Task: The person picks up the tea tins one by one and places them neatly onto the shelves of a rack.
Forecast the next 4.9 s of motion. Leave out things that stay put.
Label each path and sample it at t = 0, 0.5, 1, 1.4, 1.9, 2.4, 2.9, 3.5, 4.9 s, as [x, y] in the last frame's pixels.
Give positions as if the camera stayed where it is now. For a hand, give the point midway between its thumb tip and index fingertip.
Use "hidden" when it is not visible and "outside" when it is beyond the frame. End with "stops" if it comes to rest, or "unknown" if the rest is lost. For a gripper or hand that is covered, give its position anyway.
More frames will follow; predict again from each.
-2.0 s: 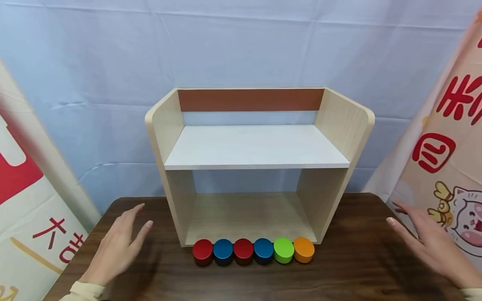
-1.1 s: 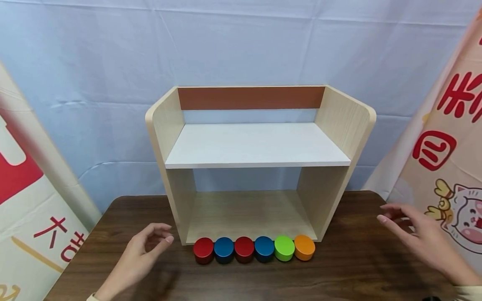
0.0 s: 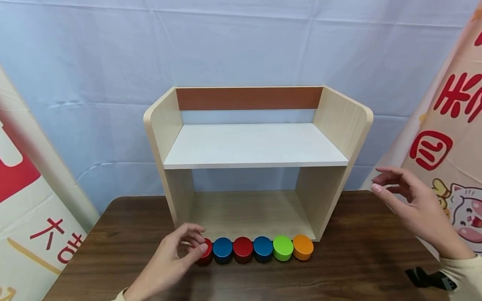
left hand: [213, 239] [230, 249] [245, 256] [255, 262] [265, 275] [269, 284] [265, 285] [246, 266] [211, 241]
right hand: [379, 179] [384, 144] [380, 129] [374, 125] [368, 122] [365, 120] stops

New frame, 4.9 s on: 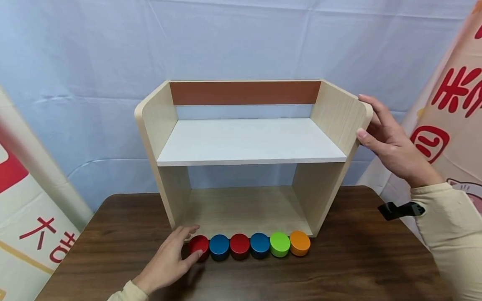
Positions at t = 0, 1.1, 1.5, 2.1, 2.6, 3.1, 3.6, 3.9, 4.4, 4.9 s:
red round tea tin: [199, 247] [199, 247] [199, 248] [199, 247] [198, 246] [201, 244] [207, 237] [212, 230] [223, 210] [236, 179]
left hand: [207, 239] [210, 244] [209, 247] [209, 248] [208, 246] [211, 245] [218, 239] [222, 231] [233, 213] [246, 181]

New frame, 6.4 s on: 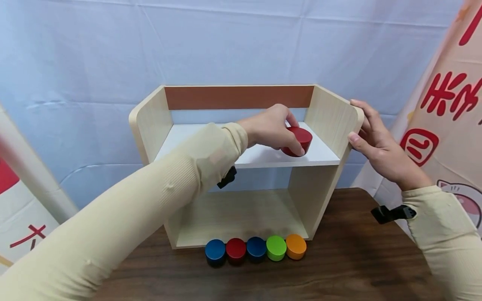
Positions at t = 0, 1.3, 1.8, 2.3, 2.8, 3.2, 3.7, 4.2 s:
left hand: [305, 140] [313, 141] [313, 145] [313, 149] [313, 147] [311, 145] [296, 145] [285, 188]

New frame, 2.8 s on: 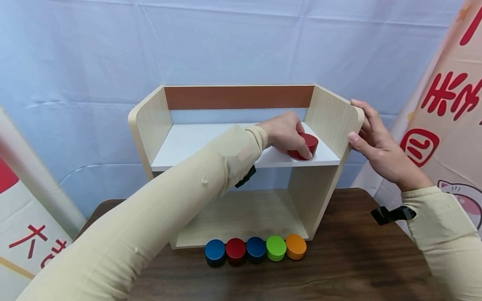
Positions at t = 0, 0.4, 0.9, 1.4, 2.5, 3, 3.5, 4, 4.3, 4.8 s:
left hand: [312, 147] [310, 145] [295, 145] [284, 188] [229, 242] [225, 251] [225, 254] [225, 256] [224, 253] [228, 247]

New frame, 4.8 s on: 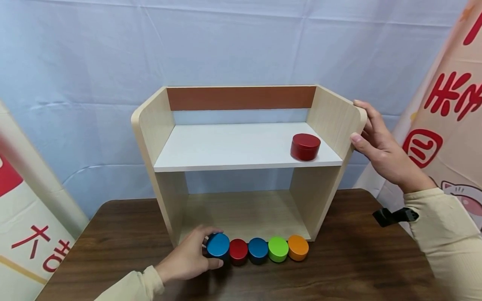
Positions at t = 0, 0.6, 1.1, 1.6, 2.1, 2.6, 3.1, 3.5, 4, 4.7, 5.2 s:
blue round tea tin: [218, 247] [233, 233] [244, 200] [254, 165] [254, 146] stops
left hand: [230, 248] [244, 234] [254, 202] [265, 165] [264, 144] [263, 143] [262, 143] [262, 143] [262, 144] [260, 143] [245, 142]

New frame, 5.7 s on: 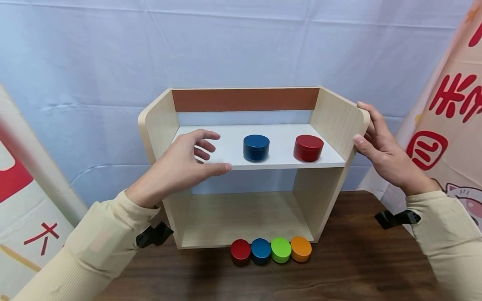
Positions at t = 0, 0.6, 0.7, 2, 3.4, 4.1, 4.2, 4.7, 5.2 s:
red round tea tin: [240, 252] [240, 252] [240, 252] [240, 252] [241, 251] [240, 250] [239, 249] [237, 240] [231, 223]
left hand: [231, 152] [227, 182] [227, 185] [240, 233] [251, 254] [249, 254] [248, 251] [248, 242] [242, 225]

